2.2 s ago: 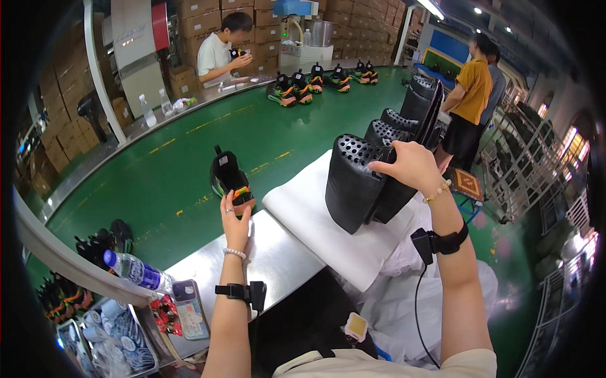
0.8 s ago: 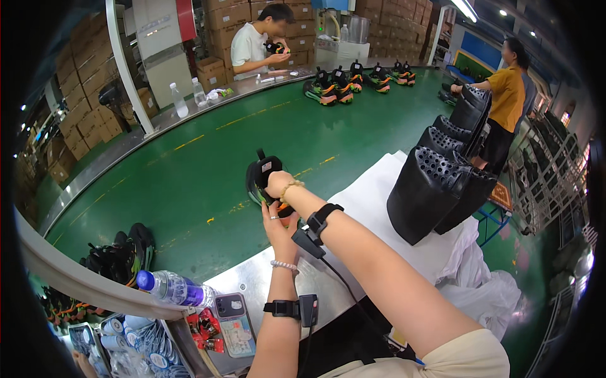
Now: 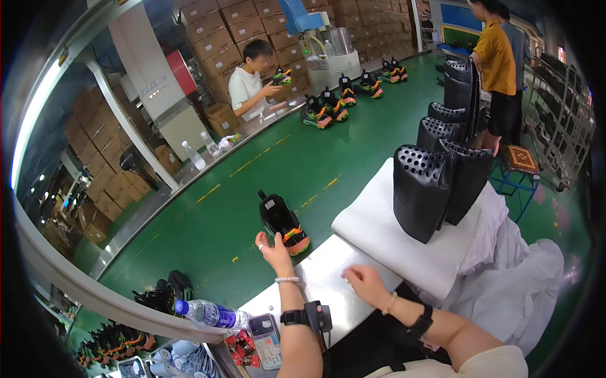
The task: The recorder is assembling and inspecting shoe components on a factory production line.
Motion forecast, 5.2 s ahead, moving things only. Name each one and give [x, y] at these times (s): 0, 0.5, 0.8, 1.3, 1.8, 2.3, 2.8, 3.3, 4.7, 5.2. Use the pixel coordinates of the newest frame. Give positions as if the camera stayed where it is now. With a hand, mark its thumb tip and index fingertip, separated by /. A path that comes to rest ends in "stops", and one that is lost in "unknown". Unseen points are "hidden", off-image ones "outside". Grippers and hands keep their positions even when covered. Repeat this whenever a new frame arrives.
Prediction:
black sneaker with orange and green sole: [282, 224] [276, 226] [277, 224] [267, 227] [256, 223] [252, 229] [217, 266] stops
black sneaker with orange and green sole: [281, 77] [281, 77] [281, 77] [281, 77] [282, 177] [296, 210] [296, 210] [292, 214] [278, 223] [269, 225]
left hand: [276, 233]/[262, 230] [266, 214]/[263, 219] [282, 244]/[272, 226] [253, 223]/[243, 219] [295, 191]/[286, 183] [294, 233]/[285, 235] [298, 236]/[280, 227] [310, 227]/[298, 223] [309, 239]/[296, 237] [299, 243]/[284, 239]
right hand: [345, 273]/[345, 277] [352, 279]/[350, 283] [351, 280]/[349, 285] [346, 284]/[345, 289] [345, 285]/[345, 288] [346, 284]/[345, 287] [511, 197]/[500, 205] [483, 168]/[481, 149] [290, 226]/[292, 218] [277, 230]/[279, 227]

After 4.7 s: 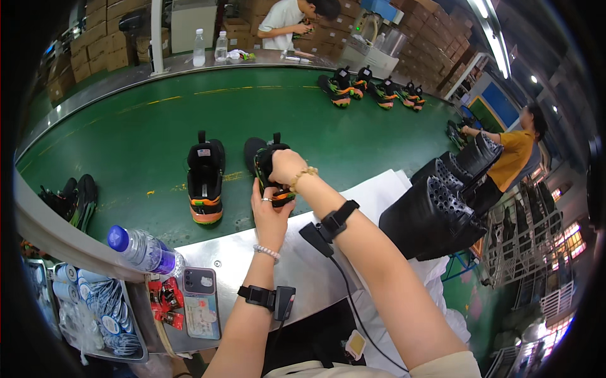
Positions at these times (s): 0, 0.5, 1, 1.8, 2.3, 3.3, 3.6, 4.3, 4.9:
black sneaker with orange and green sole: [267, 168] [266, 168] [254, 165] [259, 206] stops
left hand: [289, 202]/[277, 193] [276, 200]/[263, 188] [243, 187]/[236, 183] [304, 200]/[301, 206] [304, 200]/[301, 207] [297, 198]/[295, 211] stops
right hand: [274, 177]/[278, 169] [262, 175]/[263, 172] [295, 207]/[289, 207] [307, 204]/[295, 206] [302, 203]/[294, 205] stops

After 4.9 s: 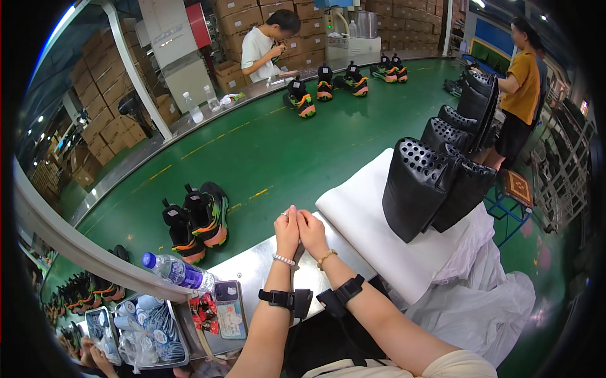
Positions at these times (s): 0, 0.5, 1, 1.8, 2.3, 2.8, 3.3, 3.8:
left hand: [292, 206]/[297, 221] [296, 206]/[299, 220] [291, 205]/[297, 219] [285, 206]/[293, 214] stops

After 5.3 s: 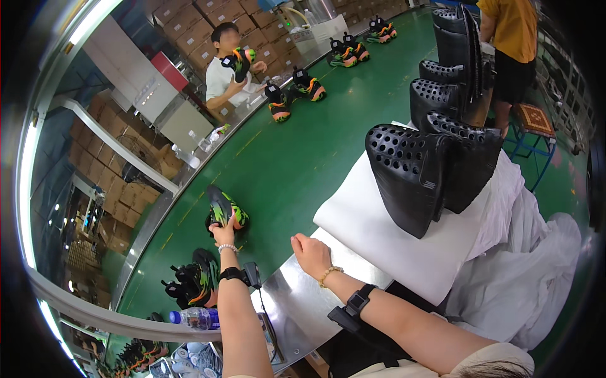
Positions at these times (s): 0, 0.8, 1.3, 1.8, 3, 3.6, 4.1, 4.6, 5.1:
black sneaker with orange and green sole: [227, 210] [264, 224] [270, 225] [265, 234] [253, 231] [276, 220] [272, 220] [267, 219] [264, 217]
black perforated insole: hidden hidden [441, 155] [346, 120] hidden hidden hidden hidden hidden
left hand: [232, 215]/[216, 223] [272, 206]/[253, 200] [250, 213]/[248, 212] [259, 234]/[246, 231] [274, 254]/[265, 247] [266, 236]/[269, 228] [272, 215]/[257, 216] [264, 212]/[251, 211] [268, 239]/[253, 220]
right hand: [293, 238]/[298, 243] [298, 236]/[294, 244] [433, 152]/[461, 138] [364, 154]/[406, 123] [260, 239]/[260, 233] [336, 288]/[342, 290] [331, 300]/[337, 298] [336, 298]/[339, 297] [338, 292]/[341, 292]

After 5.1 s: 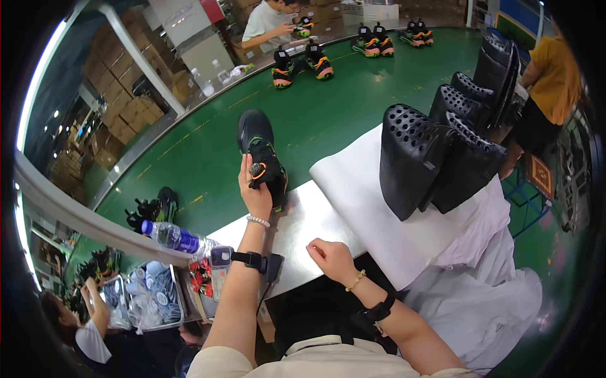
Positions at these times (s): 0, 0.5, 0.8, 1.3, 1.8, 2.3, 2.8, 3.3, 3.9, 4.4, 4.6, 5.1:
black sneaker with orange and green sole: [261, 156] [256, 161] [252, 159] [248, 160] [256, 161] [254, 163] [262, 160] [260, 163] [236, 167] stops
black sneaker with orange and green sole: [303, 27] [303, 27] [303, 27] [303, 27] [303, 27] [303, 27] [303, 27] [303, 27] [303, 27] [244, 122] [254, 119] [273, 143]
left hand: [259, 178]/[251, 155] [265, 183]/[243, 165] [273, 190]/[258, 171] [275, 174]/[259, 166] [277, 177]/[261, 170] [275, 180]/[255, 170] [277, 182]/[261, 170] [274, 181]/[257, 171] [262, 143]/[241, 126] [280, 135]/[276, 114] [279, 118]/[277, 105] [269, 149]/[263, 144]

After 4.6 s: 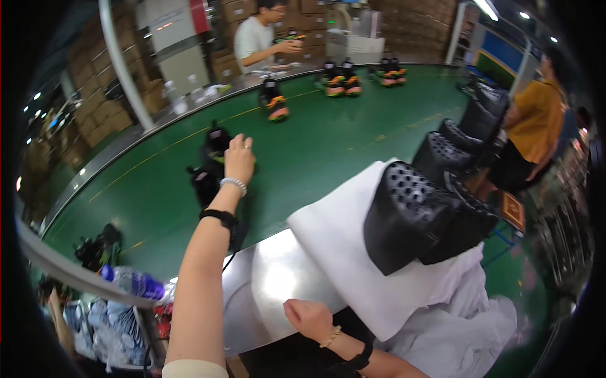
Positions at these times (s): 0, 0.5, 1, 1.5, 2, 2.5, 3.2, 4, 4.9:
black sneaker with orange and green sole: [220, 146] [231, 181] [229, 211] [222, 207] [205, 219] [201, 212] [204, 211] [217, 211] [187, 209]
black perforated insole: hidden hidden hidden [456, 227] [225, 216] hidden hidden hidden hidden
left hand: [250, 154]/[248, 139] [237, 190]/[231, 183] [231, 229]/[223, 222] [235, 193]/[225, 173] [233, 235]/[219, 221] [234, 235]/[219, 224] [233, 239]/[217, 227] [234, 268]/[228, 258] [204, 228]/[177, 219]
right hand: [284, 309]/[288, 309] [285, 307]/[290, 308] [366, 305]/[363, 299] [467, 229]/[476, 197] [237, 232]/[258, 210] [214, 204]/[217, 204] [207, 201]/[209, 197] [261, 234]/[259, 244] [257, 242]/[258, 245]

